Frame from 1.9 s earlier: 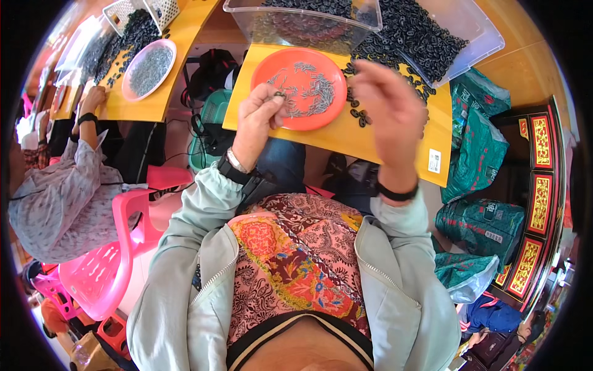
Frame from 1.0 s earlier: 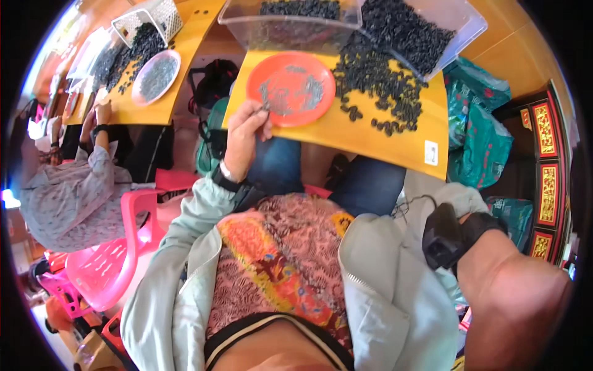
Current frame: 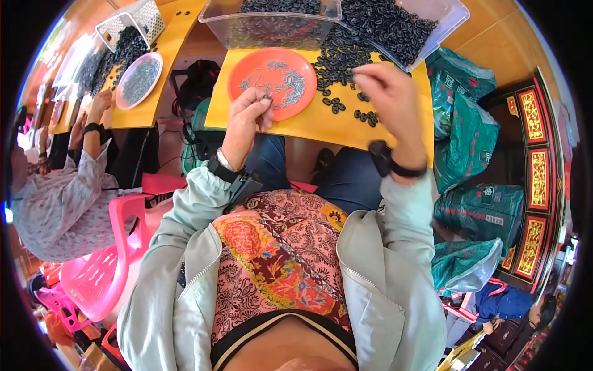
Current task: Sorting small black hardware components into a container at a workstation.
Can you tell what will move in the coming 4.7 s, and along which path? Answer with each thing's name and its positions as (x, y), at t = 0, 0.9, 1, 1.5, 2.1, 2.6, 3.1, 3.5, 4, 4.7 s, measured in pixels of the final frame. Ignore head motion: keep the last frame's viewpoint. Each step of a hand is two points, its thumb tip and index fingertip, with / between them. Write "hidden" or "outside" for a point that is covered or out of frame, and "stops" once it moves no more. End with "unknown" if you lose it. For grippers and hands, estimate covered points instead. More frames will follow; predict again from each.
small black plastic insert: (268, 97) hidden hidden hidden hidden (284, 126) (281, 134) (283, 136) (280, 133) (279, 132)
black oval plastic housing: hidden hidden hidden hidden hidden (306, 114) (299, 136) (296, 137) (292, 139) (297, 132)
left hand: (265, 100)/(267, 106) (279, 108)/(282, 113) (273, 108)/(277, 111) (246, 106)/(250, 108) (266, 121)/(271, 121) (283, 131)/(284, 135) (280, 138)/(283, 139) (282, 140)/(284, 142) (278, 137)/(282, 138) (278, 135)/(281, 139)
right hand: (374, 79)/(373, 74) (357, 89)/(354, 80) (353, 89)/(348, 80) (374, 80)/(373, 73) (335, 99)/(332, 88) (310, 117)/(307, 107) (304, 140)/(298, 122) (301, 141)/(297, 126) (295, 146)/(292, 129) (300, 137)/(296, 122)

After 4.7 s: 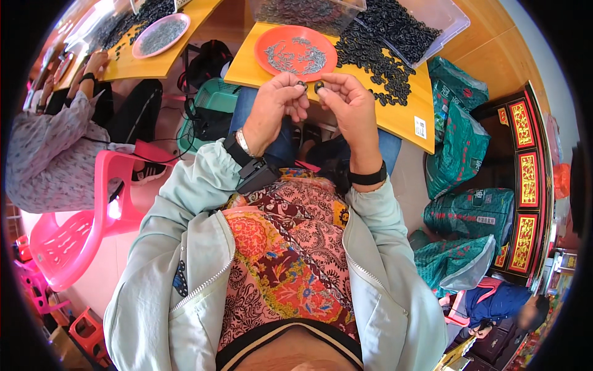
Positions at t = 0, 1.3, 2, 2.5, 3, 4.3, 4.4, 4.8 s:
small black plastic insert: (301, 84) (304, 88) (311, 92) (309, 97) (306, 98) hidden hidden hidden
black oval plastic housing: (319, 86) (310, 89) (315, 89) (313, 96) (311, 99) hidden hidden hidden
left hand: (299, 87)/(302, 91) (303, 92)/(304, 97) (308, 98)/(304, 100) (307, 105)/(305, 95) (307, 103)/(296, 104) (314, 98)/(310, 98) (314, 99)/(310, 98) unknown
right hand: (321, 90)/(319, 78) (310, 102)/(308, 84) (317, 103)/(314, 82) (315, 110)/(311, 87) (313, 110)/(308, 90) (371, 84)/(367, 78) (367, 78)/(362, 72) (356, 73)/(356, 70)

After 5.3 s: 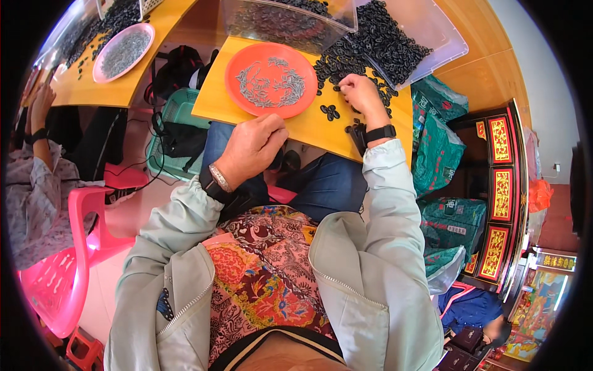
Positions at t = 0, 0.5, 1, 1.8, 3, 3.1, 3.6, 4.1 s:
small black plastic insert: (336, 89) (347, 99) (345, 99) (279, 120) (280, 124) stops
right hand: (342, 88)/(340, 87) (353, 98)/(352, 95) (347, 100)/(349, 97) (288, 118)/(288, 115) (284, 83)/(284, 81) (286, 82)/(284, 82) (288, 86)/(288, 81) (293, 82)/(289, 77)

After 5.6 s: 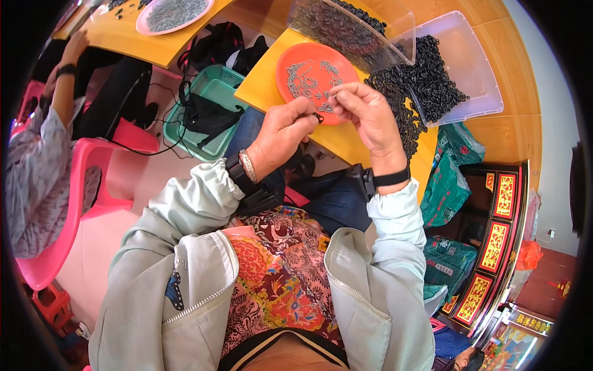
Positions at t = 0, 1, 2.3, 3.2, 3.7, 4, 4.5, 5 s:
small metal spring: (328, 97) (328, 111) (312, 118) hidden hidden hidden hidden hidden
black oval plastic housing: hidden hidden hidden hidden (386, 128) (388, 126) (376, 118) (352, 125)
right hand: (341, 93)/(333, 92) (340, 110)/(333, 110) (319, 118)/(318, 121) (383, 132)/(386, 128) (391, 131)/(390, 124) (390, 129)/(387, 120) (380, 120)/(375, 115) (360, 129)/(353, 117)

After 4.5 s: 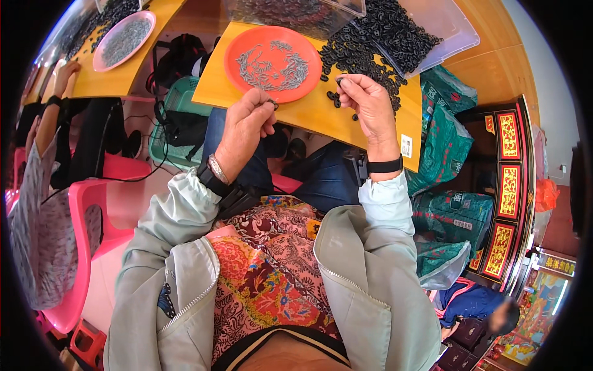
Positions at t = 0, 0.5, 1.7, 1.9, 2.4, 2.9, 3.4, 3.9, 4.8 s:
small black plastic insert: (273, 105) (274, 104) (285, 115) (284, 114) (284, 113) (280, 110) (289, 110) (287, 116) hidden
black oval plastic housing: (340, 82) (315, 95) (294, 104) (293, 104) (289, 107) (284, 108) (293, 108) (292, 116) hidden
left hand: (267, 106)/(272, 110) (270, 106)/(275, 110) (280, 115)/(281, 120) unknown
right hand: (344, 83)/(339, 78) (324, 97)/(315, 87) (300, 107)/(295, 98) (300, 109)/(294, 99) (297, 110)/(290, 101) (283, 121)/(282, 103) (295, 123)/(290, 101) (295, 130)/(289, 108) outside

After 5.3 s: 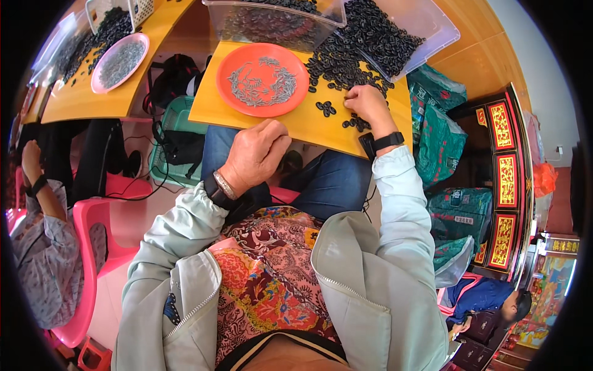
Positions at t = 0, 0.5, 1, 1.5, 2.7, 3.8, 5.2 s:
small black plastic insert: (347, 98) (326, 92) (282, 132) (271, 123) (252, 106) (261, 112) (261, 116)
left hand: (285, 139)/(283, 138) (275, 128)/(276, 132) (276, 129)/(281, 138) (269, 126)/(271, 130) (248, 108)/(252, 113) (258, 116)/(261, 119) (261, 119)/(262, 124)
right hand: (349, 102)/(351, 98) (333, 98)/(333, 96) (289, 133)/(282, 128) (276, 126)/(276, 124) (274, 81)/(276, 77) (273, 107)/(272, 107) (268, 109)/(266, 112)

